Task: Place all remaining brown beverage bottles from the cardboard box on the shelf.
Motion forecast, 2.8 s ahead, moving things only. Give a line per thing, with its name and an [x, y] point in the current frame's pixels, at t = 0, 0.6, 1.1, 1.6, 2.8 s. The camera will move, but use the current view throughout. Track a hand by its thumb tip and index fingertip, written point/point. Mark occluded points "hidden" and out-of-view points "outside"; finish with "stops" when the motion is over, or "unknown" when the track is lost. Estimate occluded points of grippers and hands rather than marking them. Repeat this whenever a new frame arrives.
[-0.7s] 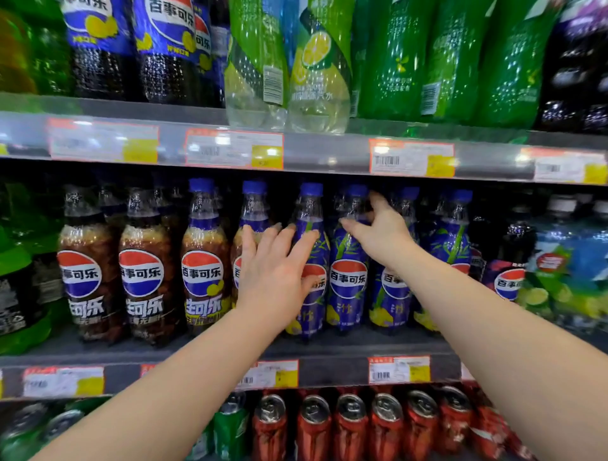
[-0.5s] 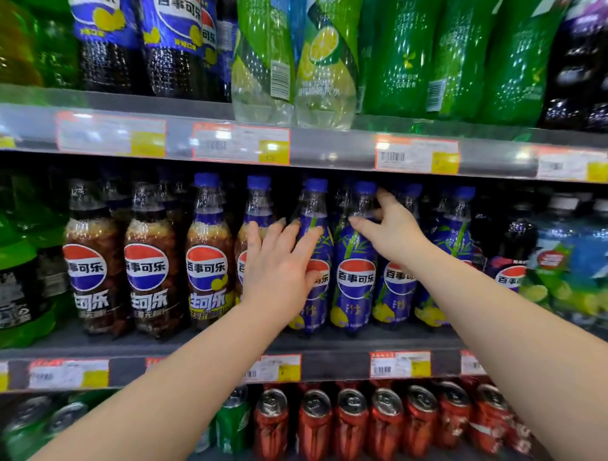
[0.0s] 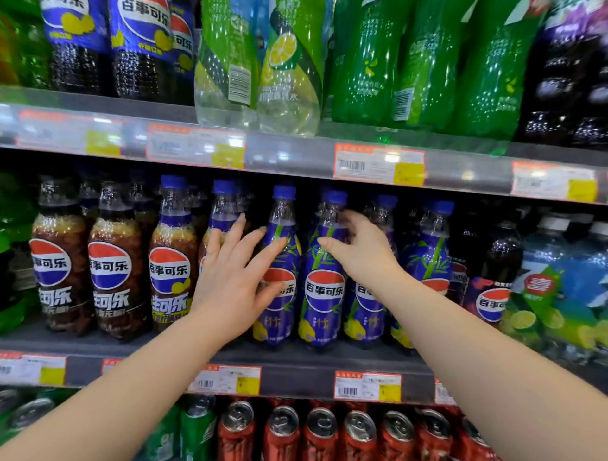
blue Pepsi bottle with bamboo label: [369, 287] [372, 275] [376, 278] stops
blue Pepsi bottle with bamboo label: [427, 270] [427, 270] [427, 270] [427, 270] [435, 282]
left hand: [287, 279]/[278, 238] [352, 288]/[329, 232] [336, 287]/[328, 241] [343, 294]/[328, 250] [311, 293]/[291, 253]
right hand: [316, 236]/[337, 209] [362, 225]/[384, 208] [368, 225]/[380, 215] [388, 219]/[398, 201] [420, 235]/[441, 209]

